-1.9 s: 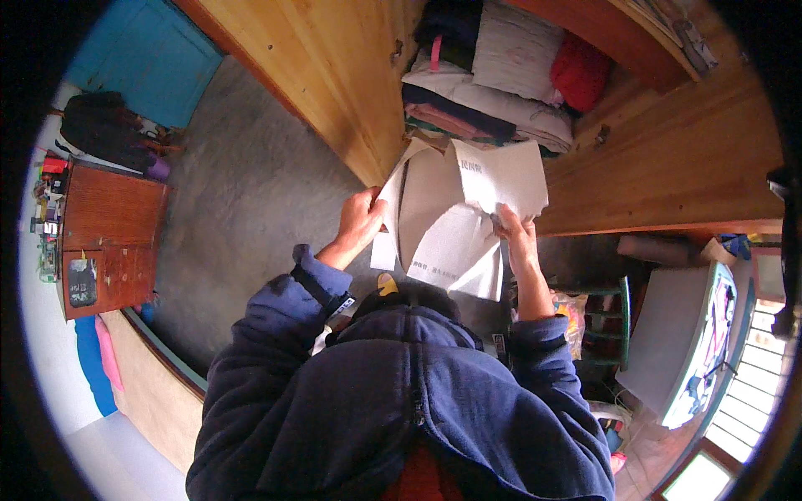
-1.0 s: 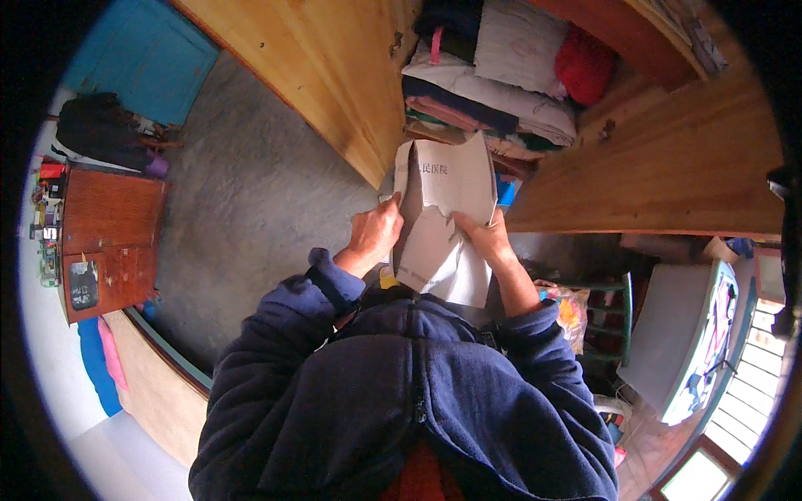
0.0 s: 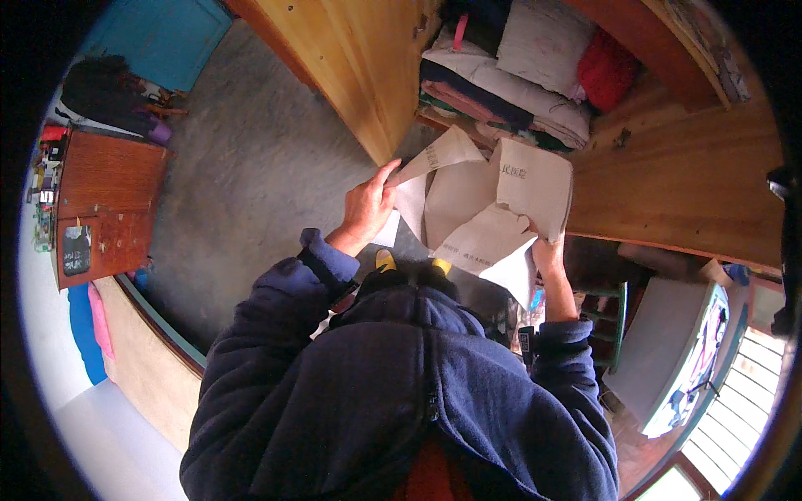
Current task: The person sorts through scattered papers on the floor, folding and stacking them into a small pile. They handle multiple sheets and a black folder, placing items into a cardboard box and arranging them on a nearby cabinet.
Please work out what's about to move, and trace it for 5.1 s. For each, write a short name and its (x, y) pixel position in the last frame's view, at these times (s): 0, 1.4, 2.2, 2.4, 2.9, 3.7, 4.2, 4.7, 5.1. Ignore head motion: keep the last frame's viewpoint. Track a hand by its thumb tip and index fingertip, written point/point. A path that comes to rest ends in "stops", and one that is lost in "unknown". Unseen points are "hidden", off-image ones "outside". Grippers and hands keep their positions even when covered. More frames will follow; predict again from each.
large torn paper envelope: (482, 210) (446, 197) (441, 259) (419, 251) (368, 292) (344, 244) (334, 237) stops
perforated paper sheet: (387, 229) (387, 229) (387, 229) (387, 229) (387, 229) (387, 229) (387, 229) (380, 262) (402, 255)
left hand: (391, 187)/(396, 161) (380, 175)/(377, 163) (407, 276)/(413, 270) (398, 234)/(408, 225) (343, 280)/(352, 277) (336, 267)/(330, 269) (398, 261)/(399, 260) (384, 264)/(382, 269) (399, 263)/(403, 264)
right hand: (531, 220)/(532, 213) (535, 224)/(533, 226) (442, 242)/(432, 244) (431, 242)/(423, 237) (401, 256)/(407, 263) (374, 238)/(379, 238) (398, 221)/(397, 206) (395, 260)/(395, 260) (441, 184)/(456, 176)

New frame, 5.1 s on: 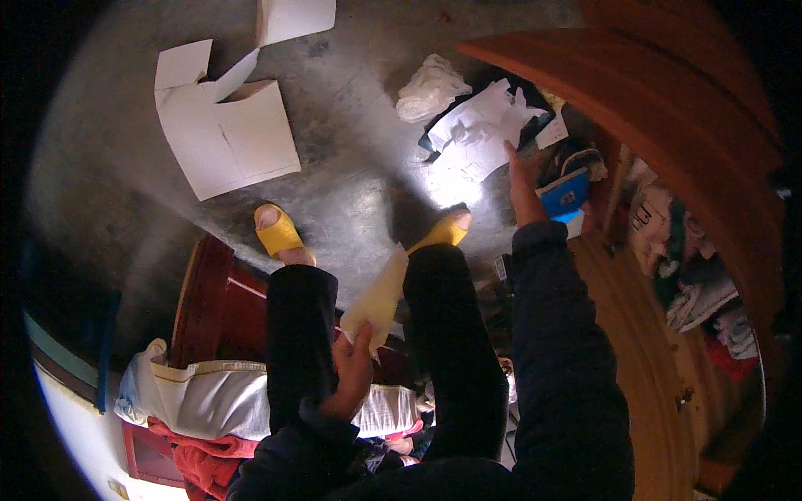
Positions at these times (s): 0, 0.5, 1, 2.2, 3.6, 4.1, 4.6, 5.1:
perforated paper sheet: (377, 301) (391, 301) (400, 302) (351, 315) (405, 287) (348, 257) (358, 273) (372, 320)
bunch of white papers: (480, 130) (475, 130) (486, 150) (247, 140) stops
black X-ray film: (501, 98) (488, 94) (464, 127) (213, 99) (213, 99) (213, 99) (213, 99) (202, 110)
crumpled white plastic bag: (430, 89) (430, 89) (430, 89) (430, 89) (378, 334) (352, 325) (375, 303) (401, 310)
crumpled yellow paper: (553, 110) (553, 110) (553, 110) (553, 110) (531, 103) (340, 292) (337, 296) (348, 317)
left hand: (368, 325)/(370, 315) (375, 327)/(379, 316) (383, 329)/(388, 320) (355, 326)/(361, 317) (390, 324)/(384, 311) (357, 317)/(355, 303) (371, 322)/(356, 303) (364, 338)/(355, 315)
right hand: (504, 142)/(532, 147) (487, 133)/(511, 141) (493, 172)/(499, 158) (312, 120)/(333, 94) (503, 100)/(539, 100) (399, 316)/(382, 287) (361, 325)/(358, 307) (214, 92)/(209, 66)

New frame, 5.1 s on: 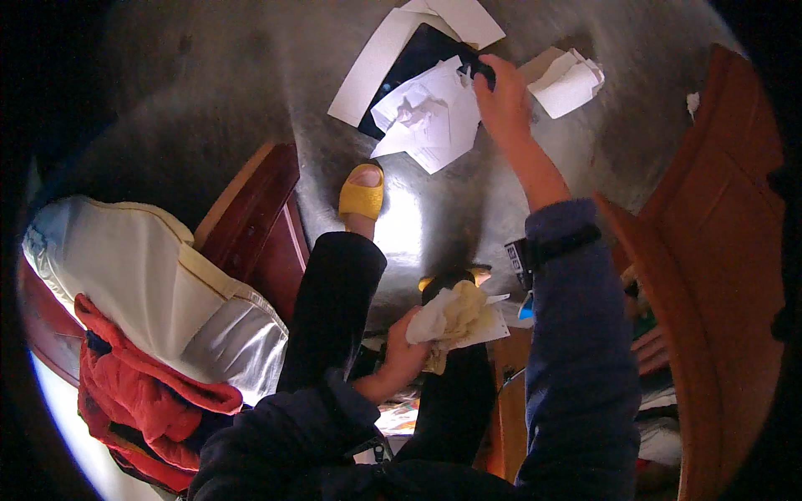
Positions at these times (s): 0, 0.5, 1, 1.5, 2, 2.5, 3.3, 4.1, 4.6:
large torn paper envelope: (382, 60) (413, 67) (415, 67) (581, 82) (690, 329) outside outside outside outside
perforated paper sheet: (482, 323) (493, 300) (494, 299) (473, 288) (478, 419) hidden hidden hidden hidden
black X-ray film: (420, 60) (439, 114) stops
crumpled white plastic bag: (429, 322) (442, 311) (440, 310) (430, 292) (432, 341) (449, 478) (514, 468) (493, 451) (467, 448)
crumpled yellow paper: (459, 313) (470, 295) (470, 294) (454, 292) (492, 433) hidden hidden hidden hidden
left hand: (433, 333)/(434, 312) (442, 326)/(442, 302) (449, 327)/(444, 303) (438, 317)/(433, 295) (432, 426)/(421, 413) outside outside outside outside
right hand: (472, 77)/(486, 56) (476, 126)/(493, 99) (473, 101)/(468, 110) (611, 123)/(609, 115) (681, 386)/(680, 372) outside outside unknown

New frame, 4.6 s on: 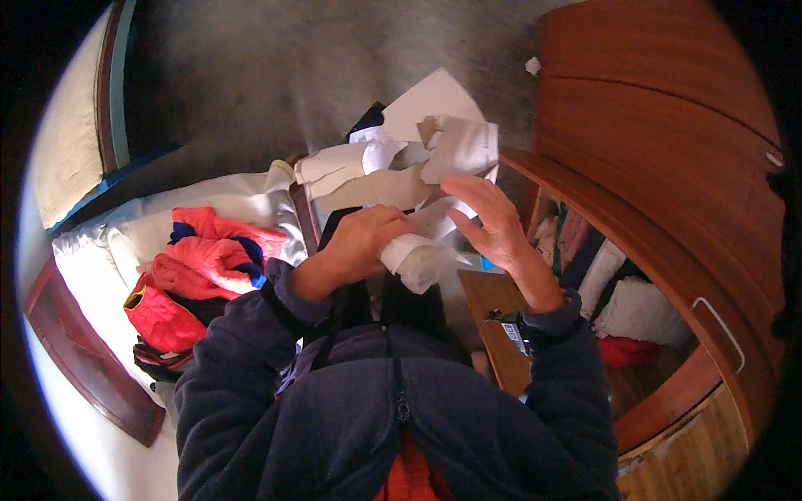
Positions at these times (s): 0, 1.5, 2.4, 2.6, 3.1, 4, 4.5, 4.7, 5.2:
large torn paper envelope: (407, 157) (459, 149) (450, 146) (446, 146) (450, 162) (455, 153) (428, 261) (421, 262) (398, 205)
perforated paper sheet: hidden hidden hidden hidden hidden (402, 265) (413, 210) (420, 195) hidden
crumpled white plastic bag: (417, 262) (418, 255) (414, 251) (409, 255) (411, 252) (408, 233) (340, 177) (328, 162) hidden
crumpled yellow paper: hidden hidden hidden hidden hidden (428, 261) (381, 207) (379, 185) (380, 260)
left hand: (399, 258)/(413, 230) (395, 240)/(409, 221) (399, 246)/(404, 216) (399, 250)/(400, 224) (401, 244)/(403, 221) (396, 246)/(407, 227) (366, 201)/(368, 183) (364, 189)/(362, 167) (385, 249)/(395, 235)
right hand: (458, 210)/(453, 194) (432, 188)/(436, 190) (420, 232)/(418, 223) (418, 240)/(415, 231) (415, 216)/(418, 217) (430, 230)/(426, 222) (439, 249)/(427, 229) (434, 247)/(422, 228) (404, 285)/(389, 277)

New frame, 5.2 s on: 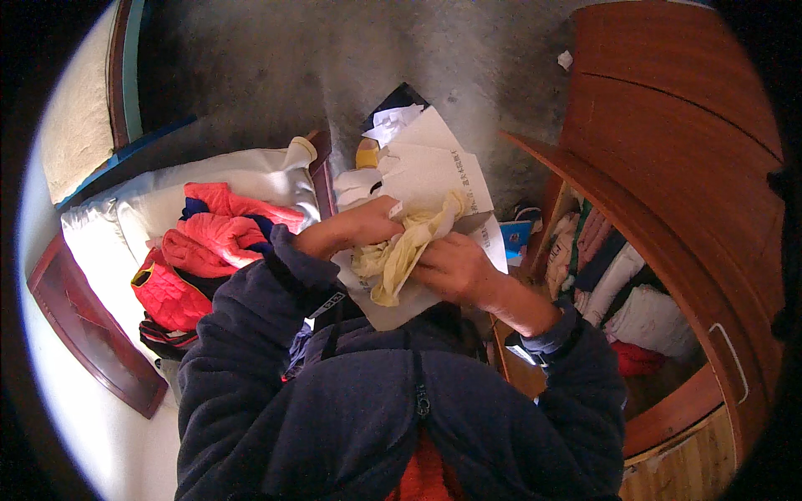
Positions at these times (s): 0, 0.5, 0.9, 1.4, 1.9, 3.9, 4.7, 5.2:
large torn paper envelope: (426, 194) (415, 219) (405, 220) (386, 232) (397, 250) (474, 78) stops
bunch of white papers: (393, 121) (393, 121) (393, 121) (393, 121) (393, 121) (393, 121) (393, 121) (395, 141)
crumpled yellow paper: (403, 250) (373, 308) (362, 308) hidden hidden (439, 89) hidden hidden
left hand: (410, 238)/(420, 224) (395, 301)/(407, 292) (385, 307)/(394, 297) (383, 260)/(380, 253) (385, 279)/(380, 273) (415, 199)/(415, 184) (410, 185)/(412, 182) (400, 181)/(393, 178)
right hand: (428, 279)/(413, 269) (410, 310)/(400, 305) (401, 315)/(396, 310) (377, 310)/(378, 307) (380, 319)/(371, 315) (485, 99)/(486, 100) (401, 131)/(417, 106) (410, 134)/(411, 127)

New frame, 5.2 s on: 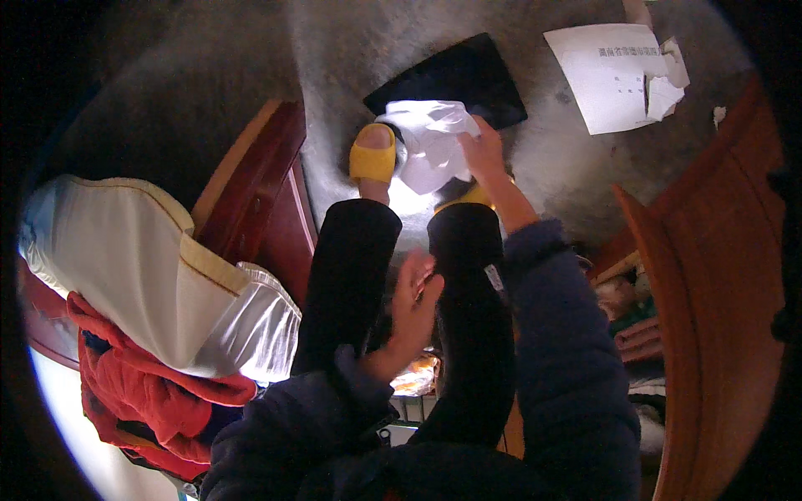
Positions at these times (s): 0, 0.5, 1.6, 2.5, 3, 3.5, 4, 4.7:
bunch of white papers: (429, 142) (439, 273) (438, 288) (445, 289) (457, 317) stops
black X-ray film: (447, 81) (447, 81) (447, 81) (447, 81) (447, 81) (447, 81) (447, 81) (444, 115)
left hand: (435, 277)/(420, 252) (428, 252)/(426, 243) (425, 264)/(438, 262) (436, 253)/(454, 272) (466, 296)/(476, 290) (457, 286)/(470, 282) stops
right hand: (461, 136)/(465, 120) (457, 291)/(456, 262) (428, 253)/(437, 255) (450, 201)/(431, 197) (490, 89)/(509, 79) (499, 110)/(507, 113) (484, 128)/(492, 129) (494, 112)/(508, 98)

